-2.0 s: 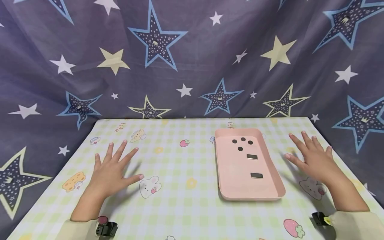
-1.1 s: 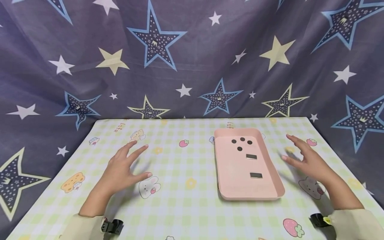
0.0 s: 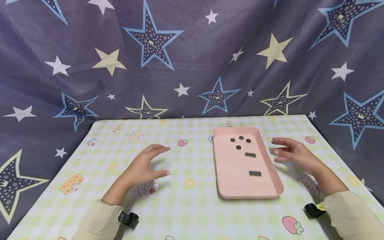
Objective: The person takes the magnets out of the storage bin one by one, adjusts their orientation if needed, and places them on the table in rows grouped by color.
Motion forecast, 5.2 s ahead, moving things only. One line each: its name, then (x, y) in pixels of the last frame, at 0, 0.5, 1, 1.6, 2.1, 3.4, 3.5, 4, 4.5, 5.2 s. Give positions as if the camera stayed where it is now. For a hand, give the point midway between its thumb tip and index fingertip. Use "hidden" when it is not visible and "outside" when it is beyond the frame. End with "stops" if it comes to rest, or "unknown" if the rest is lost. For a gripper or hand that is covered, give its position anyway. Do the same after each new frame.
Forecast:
left hand: (166, 160) (173, 158) (180, 154) (187, 154) (195, 153) (215, 148) (216, 148) (224, 148) (232, 150) (242, 149)
right hand: (268, 145) (264, 145) (260, 144) (259, 147) stops

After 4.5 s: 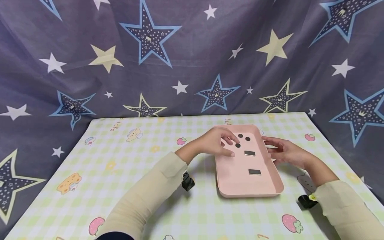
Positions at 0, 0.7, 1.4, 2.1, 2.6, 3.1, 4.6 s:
rectangular metallic magnet: (250, 153) (250, 153) (250, 153) (250, 153) (252, 154) (251, 156) (251, 144)
left hand: (231, 149) (241, 147) (248, 145) (246, 150) (245, 155) (245, 156) (246, 144)

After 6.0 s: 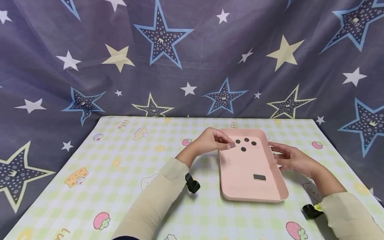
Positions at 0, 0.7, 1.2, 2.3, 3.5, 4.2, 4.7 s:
rectangular metallic magnet: (232, 145) (217, 147) (207, 149) (203, 153) stops
left hand: (227, 145) (213, 147) (202, 148) (197, 151) (197, 150) (202, 144) (209, 145)

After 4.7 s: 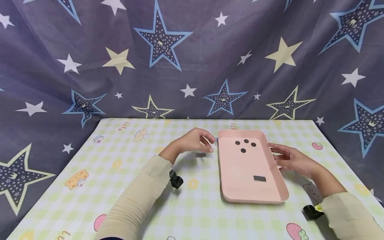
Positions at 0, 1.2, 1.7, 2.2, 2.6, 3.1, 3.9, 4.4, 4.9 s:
left hand: (209, 146) (230, 154) (236, 156) (244, 159) (248, 160) (254, 163) (257, 174) (254, 175) (250, 172)

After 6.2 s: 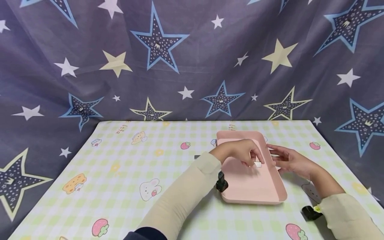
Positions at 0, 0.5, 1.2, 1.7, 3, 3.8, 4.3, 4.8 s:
rectangular metallic magnet: (257, 165) (251, 160) (236, 154) (225, 153) (198, 156) (180, 157) (177, 157) (175, 157)
left hand: (252, 164) (246, 160) (233, 154) (224, 152) (196, 154) (177, 155) (174, 155) (171, 156)

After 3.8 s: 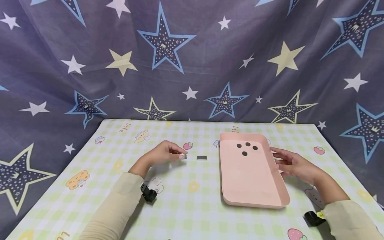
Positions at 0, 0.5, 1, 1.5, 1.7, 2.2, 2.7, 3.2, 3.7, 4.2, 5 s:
rectangular metallic magnet: (183, 157) (180, 157) (177, 157) (176, 157) stops
left hand: (180, 155) (177, 155) (174, 156) (173, 156) (173, 156) (171, 154) (174, 149) (183, 149) (192, 150) (201, 149) (215, 148)

